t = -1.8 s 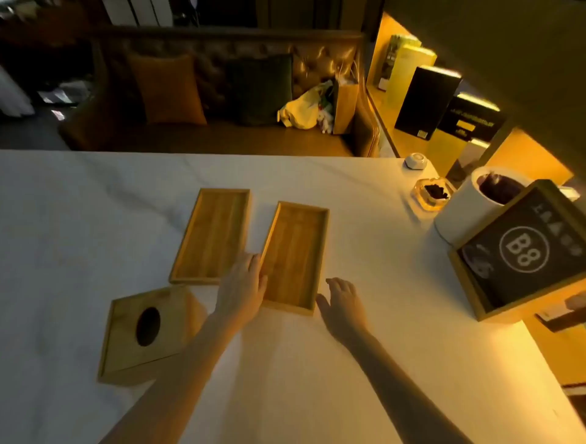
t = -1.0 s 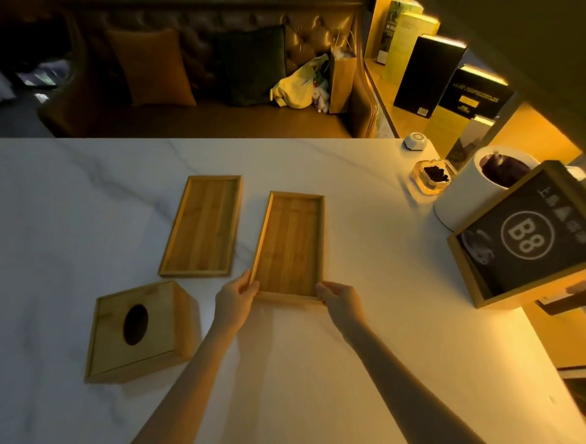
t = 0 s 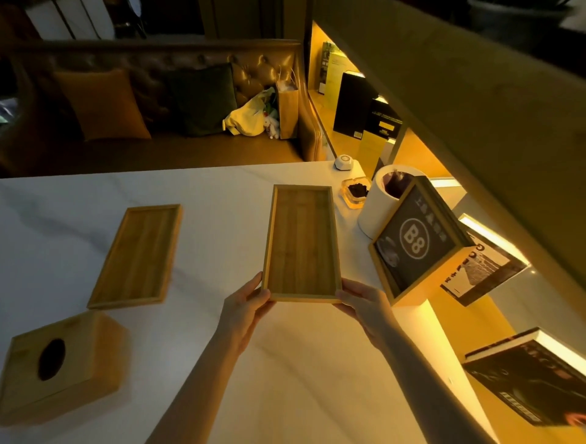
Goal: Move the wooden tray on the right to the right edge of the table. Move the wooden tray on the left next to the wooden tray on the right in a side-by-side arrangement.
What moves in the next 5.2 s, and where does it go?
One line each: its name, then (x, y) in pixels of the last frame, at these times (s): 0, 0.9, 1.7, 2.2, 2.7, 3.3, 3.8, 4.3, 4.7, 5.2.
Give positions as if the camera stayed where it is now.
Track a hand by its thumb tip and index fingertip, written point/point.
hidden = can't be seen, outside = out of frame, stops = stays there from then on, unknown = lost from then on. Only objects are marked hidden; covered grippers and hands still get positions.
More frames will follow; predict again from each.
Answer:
rectangular wooden tray: (302, 242) (337, 254) (338, 253) (341, 254) (345, 258) stops
left hand: (266, 289)/(268, 274) (312, 291)/(308, 279) (315, 295)/(308, 281) (336, 321)/(323, 291) (350, 330)/(339, 299) (344, 322)/(334, 297) (256, 286)/(256, 291) (114, 280)/(105, 258) (107, 295)/(103, 300) (92, 285)/(95, 282)
right hand: (336, 292)/(332, 281) (365, 294)/(366, 289) (372, 296)/(372, 286) (360, 321)/(365, 294) (373, 326)/(377, 301) (369, 319)/(373, 301) (306, 284)/(314, 286) (183, 280)/(193, 272) (152, 300)/(173, 280) (151, 278)/(153, 281)

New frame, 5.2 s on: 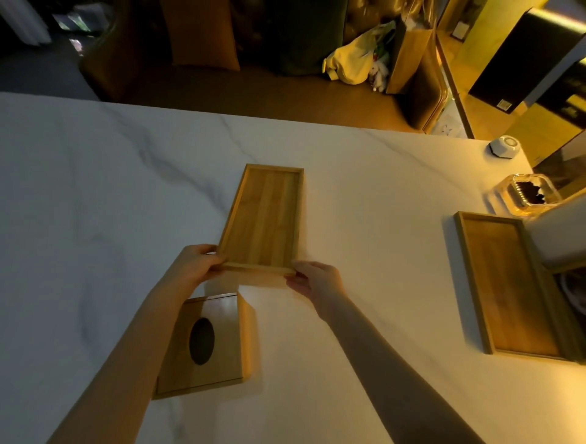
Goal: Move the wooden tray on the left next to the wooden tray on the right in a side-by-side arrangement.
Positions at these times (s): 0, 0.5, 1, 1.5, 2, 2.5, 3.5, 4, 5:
rectangular wooden tray: (265, 217) (304, 214) (396, 244) (430, 275) (431, 273) (429, 271) (441, 275) (449, 281) (442, 273)
left hand: (224, 256)/(222, 249) (267, 258)/(273, 254) (359, 305)/(355, 289) (404, 327)/(399, 314) (403, 319)/(401, 309) (401, 317)/(404, 316) (415, 357)/(402, 319) (427, 370)/(417, 328) (429, 373)/(415, 327)
right hand: (290, 264)/(290, 268) (346, 266)/(345, 260) (450, 320)/(444, 311) (486, 347)/(475, 338) (480, 340)/(472, 329) (472, 334)/(464, 329) (465, 363)/(471, 330) (474, 372)/(482, 338) (479, 379)/(493, 346)

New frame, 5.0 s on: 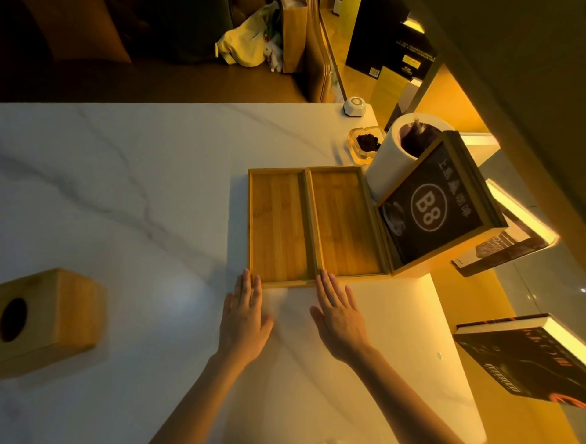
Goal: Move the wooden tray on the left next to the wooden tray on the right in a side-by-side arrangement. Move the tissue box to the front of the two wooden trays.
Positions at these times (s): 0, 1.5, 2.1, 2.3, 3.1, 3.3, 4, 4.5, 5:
wooden tissue box: (38, 320) (38, 320) (44, 310) (51, 288) (236, 265) (294, 281) (377, 332) stops
left hand: (271, 309)/(256, 272) outside outside outside (186, 284)/(184, 281) (258, 301)/(246, 306) (352, 346)/(341, 365) (353, 345)/(338, 349) (343, 338)/(342, 350)
right hand: (309, 304)/(319, 274) (41, 289)/(70, 250) (46, 293)/(77, 280) (50, 275)/(85, 264) (259, 256)/(272, 250) (321, 271)/(331, 262) (408, 324)/(409, 311) (410, 324)/(412, 310) (420, 326)/(422, 309)

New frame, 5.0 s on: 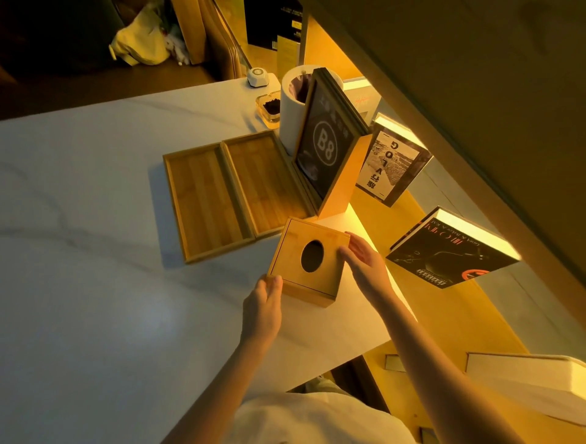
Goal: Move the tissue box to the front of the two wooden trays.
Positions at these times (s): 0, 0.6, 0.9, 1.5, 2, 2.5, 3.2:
wooden tissue box: (310, 261) (308, 259) (309, 257) (309, 256) (323, 245) (348, 231) (355, 225)
left hand: (275, 273)/(280, 285) (266, 245)/(275, 261) (270, 236)/(276, 254) (284, 270)/(274, 235) (300, 255)/(290, 223) (326, 240)/(316, 209) (334, 234)/(322, 204)
right hand: (337, 243)/(341, 232) (335, 261)/(347, 255) (334, 266)/(348, 261) (311, 283)/(331, 252) (324, 273)/(347, 244) (353, 255)/(373, 230) (359, 245)/(376, 221)

